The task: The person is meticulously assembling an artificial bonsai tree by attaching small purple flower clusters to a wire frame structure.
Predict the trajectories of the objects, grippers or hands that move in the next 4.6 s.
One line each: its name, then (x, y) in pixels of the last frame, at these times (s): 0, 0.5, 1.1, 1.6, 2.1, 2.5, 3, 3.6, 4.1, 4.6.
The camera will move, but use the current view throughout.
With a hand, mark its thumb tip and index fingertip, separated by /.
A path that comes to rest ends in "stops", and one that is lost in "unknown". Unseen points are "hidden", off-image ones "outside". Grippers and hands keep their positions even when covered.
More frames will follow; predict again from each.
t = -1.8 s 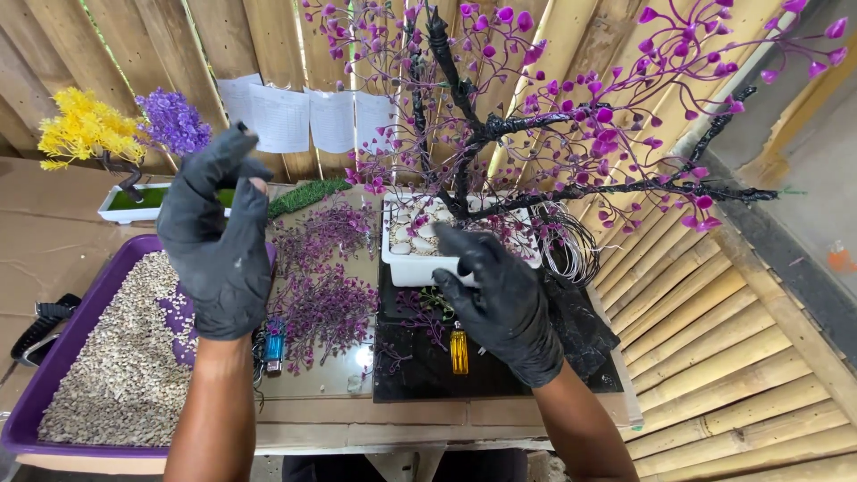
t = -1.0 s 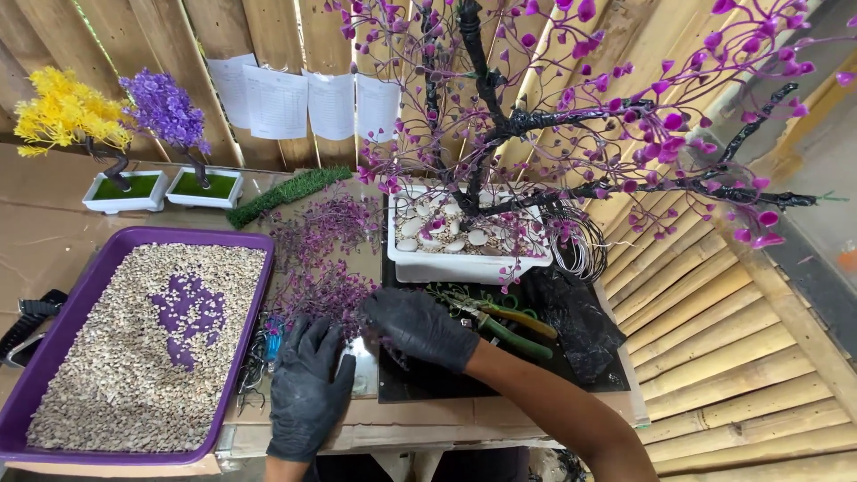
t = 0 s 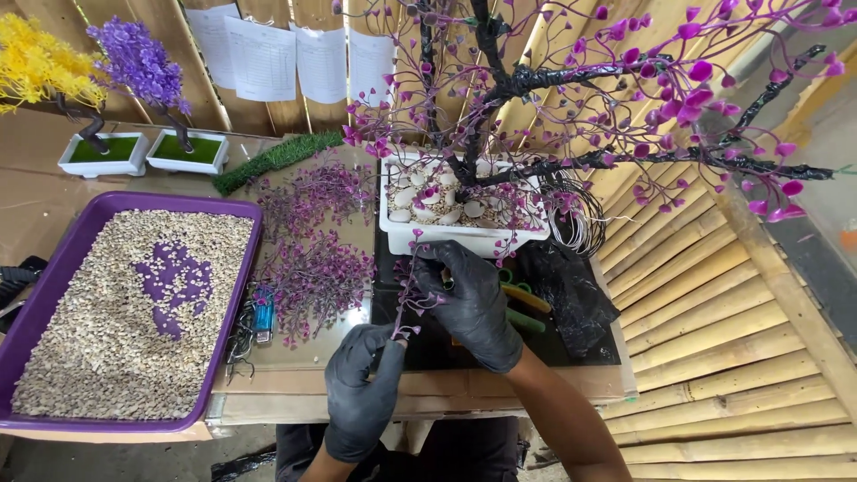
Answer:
purple flower sprig: (412, 288) (401, 296) (432, 299) outside outside outside outside outside outside outside
left hand: (396, 341)/(401, 338) (346, 348)/(328, 330) (379, 330)/(401, 321) (293, 118)/(316, 109) outside outside outside outside outside outside
right hand: (421, 264)/(417, 248) (415, 315)/(419, 293) (407, 315)/(397, 281) outside outside outside outside outside (488, 21)/outside outside

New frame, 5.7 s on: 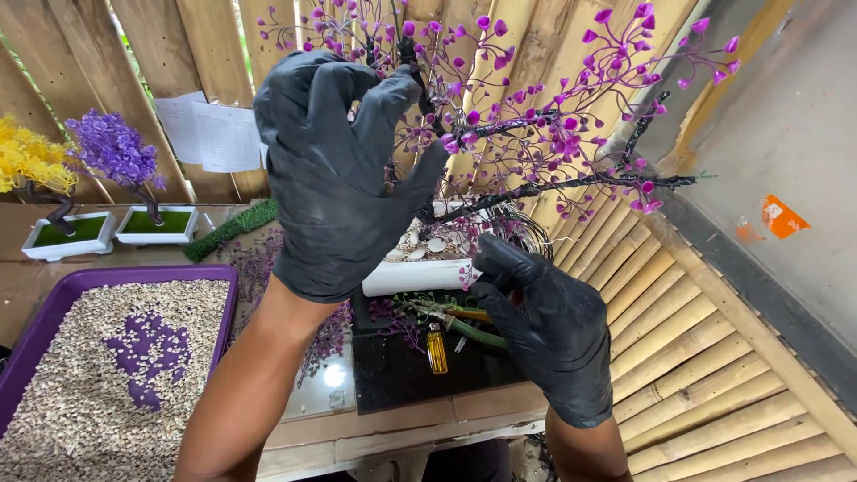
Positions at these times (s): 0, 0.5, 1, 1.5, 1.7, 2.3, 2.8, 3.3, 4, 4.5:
purple flower sprig: hidden hidden hidden hidden hidden hidden hidden (383, 326) (358, 321) (354, 327)
left hand: (448, 139)/(408, 83) (458, 141)/(455, 109) (417, 171)/(410, 159) (285, 175)/(304, 161) (261, 246)/(277, 235) (322, 383)/(302, 351) (325, 385)/(296, 347) (323, 387)/(288, 347) (349, 353)/(338, 334) (310, 349)/(304, 331)
right hand: (474, 283)/(488, 243) (448, 319)/(450, 283) (477, 316)/(473, 284) (460, 319)/(459, 305) (384, 347)/(374, 326) (336, 333)/(319, 332) (336, 330)/(338, 323) (407, 326)/(403, 321) (387, 320)/(382, 318) (380, 324)/(373, 321)

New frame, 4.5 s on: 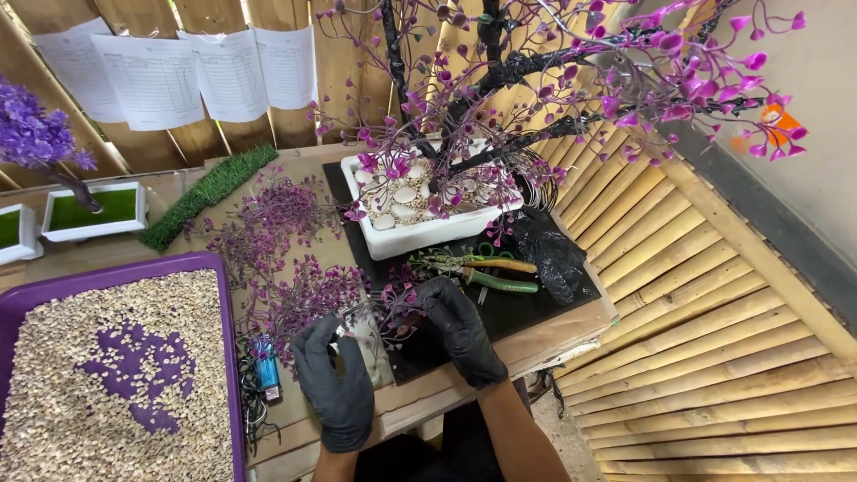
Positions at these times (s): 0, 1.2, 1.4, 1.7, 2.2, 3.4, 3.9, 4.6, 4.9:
purple flower sprig: (392, 308) (395, 325) (389, 322) (414, 311) (387, 323) (431, 326) (414, 307) outside outside
left hand: (346, 338)/(334, 321) (375, 337)/(374, 329) (371, 339)/(369, 334) (359, 336)/(357, 329) (351, 335)/(355, 337) (416, 363)/(404, 340) (418, 361)/(426, 353) outside outside
right hand: (423, 301)/(415, 299) (401, 333)/(398, 342) (402, 334)/(395, 345) (430, 322)/(432, 312) (411, 325)/(407, 318) (426, 338)/(406, 326) (423, 336)/(407, 326) (405, 360)/(395, 363) (403, 363)/(395, 364)

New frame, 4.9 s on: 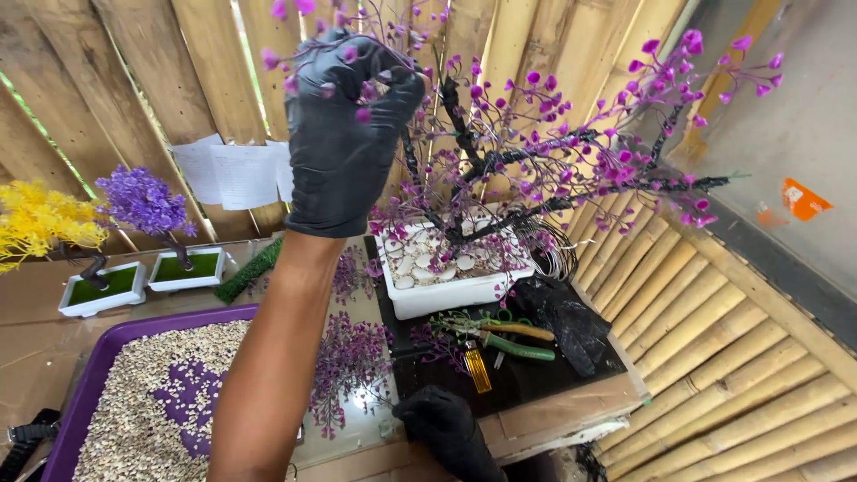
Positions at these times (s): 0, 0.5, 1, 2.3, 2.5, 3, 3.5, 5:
purple flower sprig: (328, 48) (337, 47) (341, 58) (345, 64) (354, 66) (368, 76) (365, 92) (391, 107)
left hand: (407, 64)/(403, 82) (424, 63)/(419, 76) (430, 69)/(422, 78) (427, 81)/(413, 72) (430, 84)/(421, 78) (437, 92)/(408, 64) (431, 90)/(426, 97) (184, 317)/(190, 258)
right hand: (405, 410)/(398, 411) (407, 407)/(400, 404) (408, 411)/(402, 407) (472, 281)/(473, 271) (475, 210)/(486, 184) (469, 203)/(484, 162) (469, 204)/(485, 161) (485, 338)/(476, 319)

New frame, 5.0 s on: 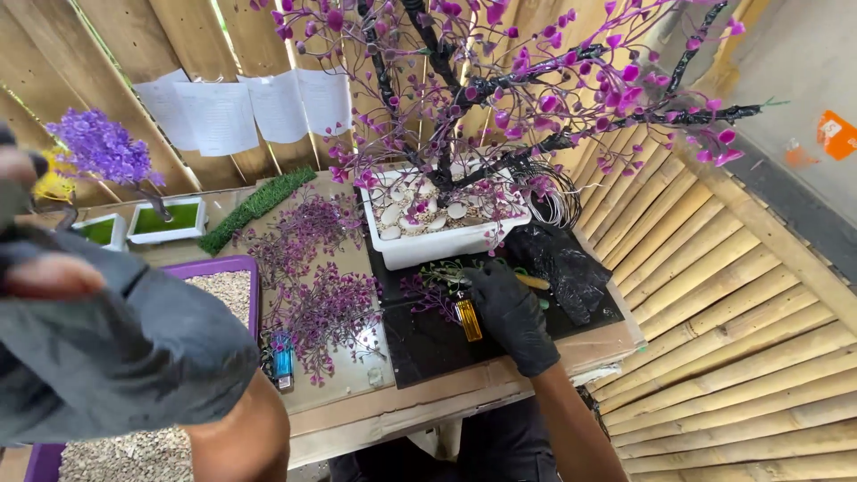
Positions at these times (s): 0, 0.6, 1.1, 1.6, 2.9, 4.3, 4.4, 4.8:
green leaf sprig: (443, 277) (475, 277) (481, 302) (431, 285) (435, 295) (479, 258) (462, 258) (453, 257)
left hand: (25, 281)/(50, 206) (462, 336)/(461, 320) (450, 329)/(439, 291) (419, 296)/(420, 292) (412, 285)/(423, 280) (445, 317)/(443, 318) (447, 317)/(448, 309) (430, 304)/(425, 291)
right hand: (474, 287)/(465, 268) (489, 274)/(484, 262) (488, 293)/(478, 282) (439, 325)/(439, 326) (439, 324)/(441, 324) (442, 301)/(446, 275) (438, 300)/(446, 296) (435, 309)/(444, 304)

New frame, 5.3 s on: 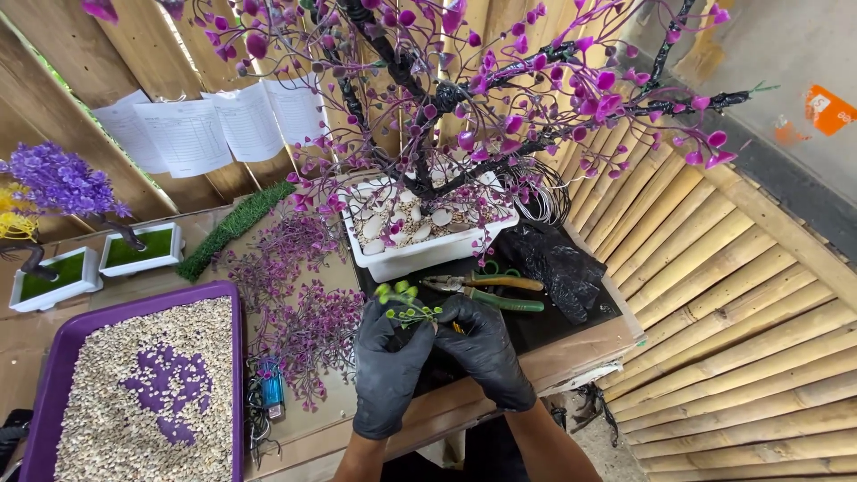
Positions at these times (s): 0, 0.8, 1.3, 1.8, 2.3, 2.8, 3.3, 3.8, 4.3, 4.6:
green leaf sprig: (407, 304) (428, 308) (448, 292) (444, 297) (431, 296) (412, 293) (424, 293) (415, 293) (442, 282) (402, 308)
left hand: (428, 322)/(423, 308) (436, 326)/(435, 314) (427, 322)/(425, 327) (426, 329)/(425, 327) (431, 326)/(435, 314) (421, 325)/(423, 315) (427, 325)/(431, 325) (425, 323)/(428, 324) (418, 335)/(412, 317) (425, 328)/(424, 326)
right hand: (428, 327)/(439, 324) (437, 321)/(442, 313) (452, 311)/(457, 298) (444, 315)/(454, 299) (432, 327)/(428, 303) (443, 318)/(440, 316) (438, 327)/(439, 317) (441, 331)/(439, 317) (446, 324)/(450, 320) (431, 338)/(434, 337)

